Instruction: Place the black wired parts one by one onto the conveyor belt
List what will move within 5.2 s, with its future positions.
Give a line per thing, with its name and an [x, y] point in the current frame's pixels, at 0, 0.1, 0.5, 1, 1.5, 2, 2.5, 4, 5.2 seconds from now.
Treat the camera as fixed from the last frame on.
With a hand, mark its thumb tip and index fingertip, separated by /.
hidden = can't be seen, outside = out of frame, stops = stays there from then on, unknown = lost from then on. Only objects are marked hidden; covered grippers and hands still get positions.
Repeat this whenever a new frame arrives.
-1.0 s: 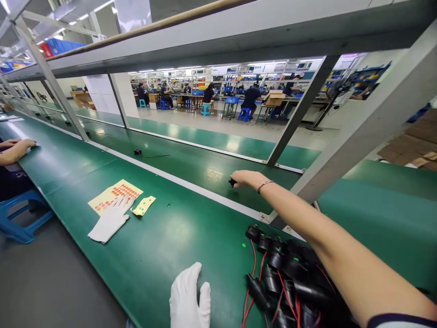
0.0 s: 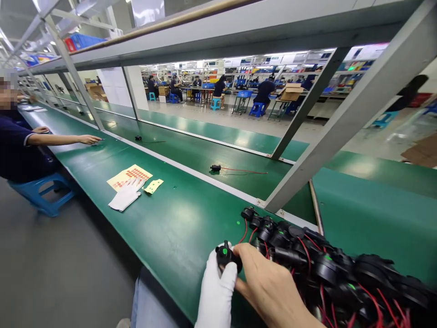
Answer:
black wired part: [227, 258] [224, 261] [237, 288] [241, 279] [237, 271] [239, 272] [232, 273] [246, 222] [225, 170]
left hand: [233, 260]/[226, 244] [231, 264]/[228, 247] [249, 295]/[248, 286] [233, 266]/[257, 295] [223, 255]/[254, 278] [225, 257]/[256, 278] [254, 289]/[244, 269] unknown
right hand: [236, 263]/[232, 259] [235, 278]/[230, 264] [250, 294]/[234, 283] [241, 295]/[245, 275] [259, 248]/[240, 268] [260, 246]/[240, 266] [251, 288]/[239, 263] [244, 223]/[242, 217] [246, 212]/[247, 206]

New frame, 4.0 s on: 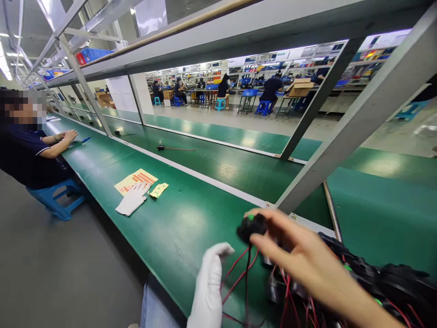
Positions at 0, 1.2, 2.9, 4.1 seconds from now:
black wired part: [251, 227] [168, 145] stops
right hand: [250, 229]/[248, 222] [253, 215]/[254, 208] [258, 301]/[257, 280] [270, 296]/[256, 270]

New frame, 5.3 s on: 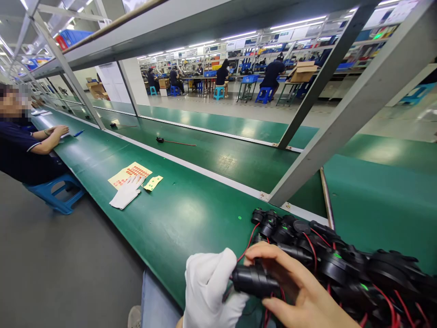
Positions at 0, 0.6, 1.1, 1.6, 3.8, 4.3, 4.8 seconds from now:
black wired part: [253, 280] [235, 263] [238, 268] [236, 268] hidden hidden [93, 190]
left hand: [242, 283]/[231, 253] [235, 268]/[243, 259] unknown
right hand: [263, 292]/[248, 261] [258, 264]/[247, 267] [244, 269]/[239, 266] [244, 266]/[224, 259] [122, 188]/[123, 184] [119, 191]/[121, 188] [115, 192]/[117, 191]

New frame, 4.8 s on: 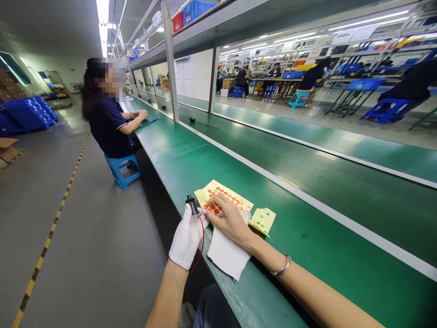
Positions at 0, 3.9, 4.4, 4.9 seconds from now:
black wired part: [193, 205] [216, 161] stops
right hand: [204, 209]/[205, 207] [271, 186]/[271, 179] outside unknown

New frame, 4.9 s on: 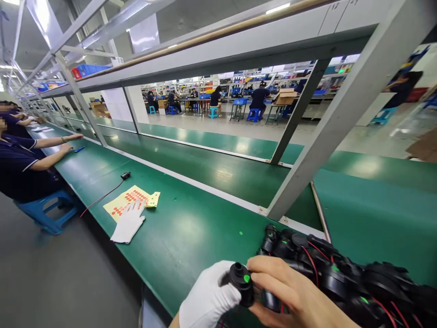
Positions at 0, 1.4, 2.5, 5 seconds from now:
black wired part: [241, 282] [250, 286] [260, 296] [222, 178]
right hand: [259, 292]/[248, 281] [252, 298]/[248, 280] [262, 313]/[255, 275] [289, 230]/[295, 229]

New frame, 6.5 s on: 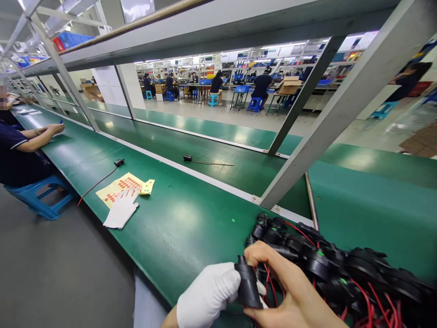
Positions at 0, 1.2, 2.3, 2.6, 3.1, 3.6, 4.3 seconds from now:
black wired part: [247, 283] [246, 282] [238, 262] [237, 260] [213, 149] [213, 159] [213, 159]
left hand: [242, 266]/[266, 295] [257, 294]/[252, 261] [215, 251]/[256, 292] [222, 247]/[249, 264] [195, 242]/[202, 238] [201, 246]/[207, 242] [243, 258]/[247, 247]
right hand: [250, 295]/[251, 275] [252, 303]/[249, 263] [259, 260]/[245, 260] [238, 261]/[235, 262] [215, 147]/[216, 147] [248, 201]/[249, 202] [279, 260]/[272, 252]

